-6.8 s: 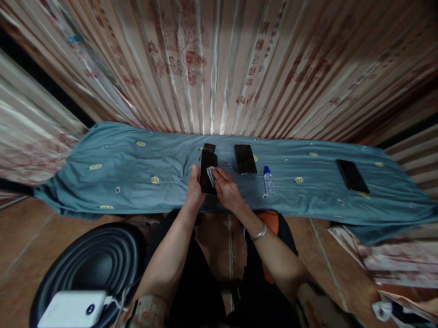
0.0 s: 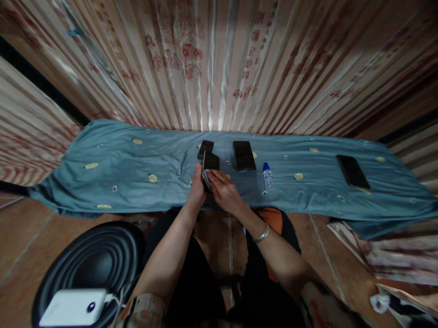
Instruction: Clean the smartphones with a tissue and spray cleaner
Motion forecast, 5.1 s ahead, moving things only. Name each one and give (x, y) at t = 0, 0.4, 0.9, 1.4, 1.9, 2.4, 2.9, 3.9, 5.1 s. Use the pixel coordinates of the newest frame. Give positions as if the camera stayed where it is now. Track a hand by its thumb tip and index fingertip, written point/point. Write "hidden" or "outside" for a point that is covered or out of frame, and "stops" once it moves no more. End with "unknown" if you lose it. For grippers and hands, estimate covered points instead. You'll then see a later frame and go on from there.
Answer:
smartphone with lavender back: hidden (211, 170) (208, 169) (204, 167) (203, 167) (205, 168) (203, 169) (205, 170) (201, 168)
right hand: (212, 184)/(203, 173) (211, 184)/(201, 173) (209, 186)/(199, 176) (208, 185)/(198, 178) (205, 188)/(196, 180) (202, 188)/(196, 180) stops

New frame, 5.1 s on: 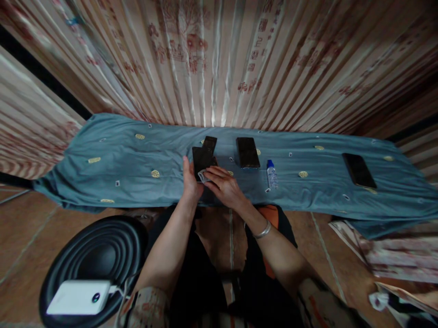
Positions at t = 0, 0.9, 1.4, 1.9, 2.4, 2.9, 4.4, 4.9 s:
smartphone with lavender back: (204, 164) (201, 162) (205, 163) (218, 168) (224, 174) (226, 178) (222, 174) (224, 172)
folded white tissue: (202, 176) (207, 170) (213, 167) (226, 159) (232, 157) (228, 156) (234, 160) (236, 158)
left hand: (185, 157)/(204, 154) (187, 160)/(198, 155) (195, 162)/(205, 157) (209, 165)/(216, 161) (219, 167)/(222, 171) (224, 172)/(226, 172) (220, 169)/(215, 163) (236, 185)/(220, 162)
right hand: (203, 183)/(198, 175) (208, 178)/(206, 165) (215, 173)/(213, 160) (226, 165)/(226, 152) (233, 163)/(229, 151) (233, 164)/(226, 151) (230, 160)/(230, 157) (235, 159)/(233, 154)

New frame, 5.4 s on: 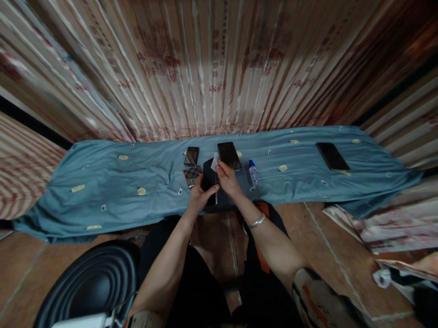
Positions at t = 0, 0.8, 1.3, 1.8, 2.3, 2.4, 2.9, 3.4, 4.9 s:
folded white tissue: (215, 163) (208, 164) (206, 164) (207, 165) (209, 167) (208, 167) hidden hidden hidden
left hand: (219, 185)/(209, 173) (206, 176)/(210, 173) (201, 175)/(207, 170) stops
right hand: (214, 165)/(211, 160) (210, 171)/(205, 162) (206, 173)/(201, 163) (208, 172)/(203, 162) (209, 172)/(206, 161) (207, 173)/(204, 163) (208, 172)/(205, 164) (209, 171)/(206, 163) (208, 172)/(205, 166)

